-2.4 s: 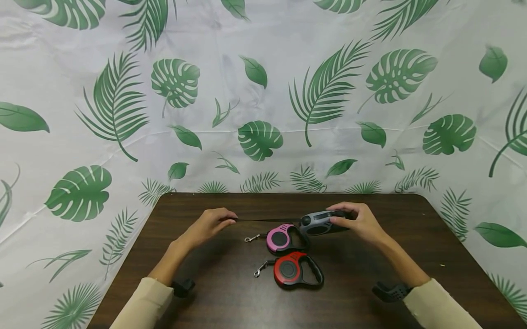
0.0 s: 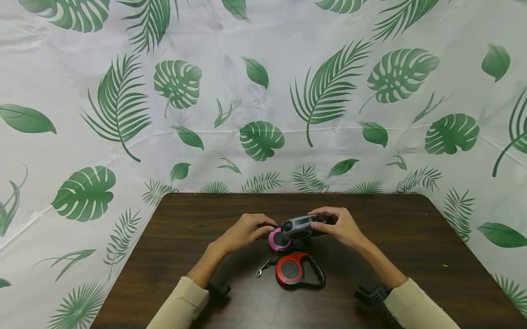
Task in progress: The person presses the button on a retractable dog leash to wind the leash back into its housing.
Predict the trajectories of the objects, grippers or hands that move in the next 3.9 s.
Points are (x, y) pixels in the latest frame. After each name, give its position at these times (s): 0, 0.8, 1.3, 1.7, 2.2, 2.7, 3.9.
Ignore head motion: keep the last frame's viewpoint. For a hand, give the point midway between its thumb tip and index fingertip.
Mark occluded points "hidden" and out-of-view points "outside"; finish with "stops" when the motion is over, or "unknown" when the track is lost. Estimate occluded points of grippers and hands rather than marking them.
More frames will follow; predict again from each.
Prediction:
gray retractable dog leash: (304, 227) (302, 229) (304, 227) (311, 230) (327, 235) (342, 242) (348, 248)
left hand: (277, 228) (280, 228) (287, 230) (298, 232) (317, 234) (331, 238) (334, 245)
right hand: (313, 219) (312, 220) (313, 219) (321, 221) (337, 222) (351, 227) (352, 233)

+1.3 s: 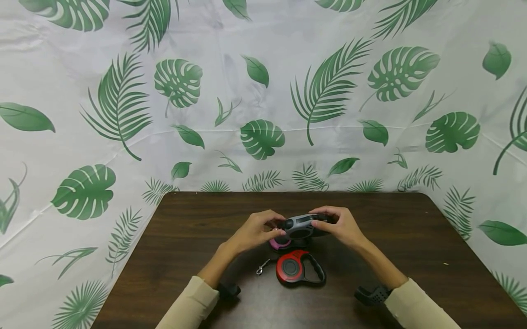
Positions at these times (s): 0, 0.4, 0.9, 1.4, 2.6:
gray retractable dog leash: (305, 226) (311, 228) (327, 233) (342, 241) (348, 246)
left hand: (288, 229) (299, 230) (317, 232) (331, 236) (334, 243)
right hand: (314, 218) (321, 219) (338, 221) (352, 225) (353, 231)

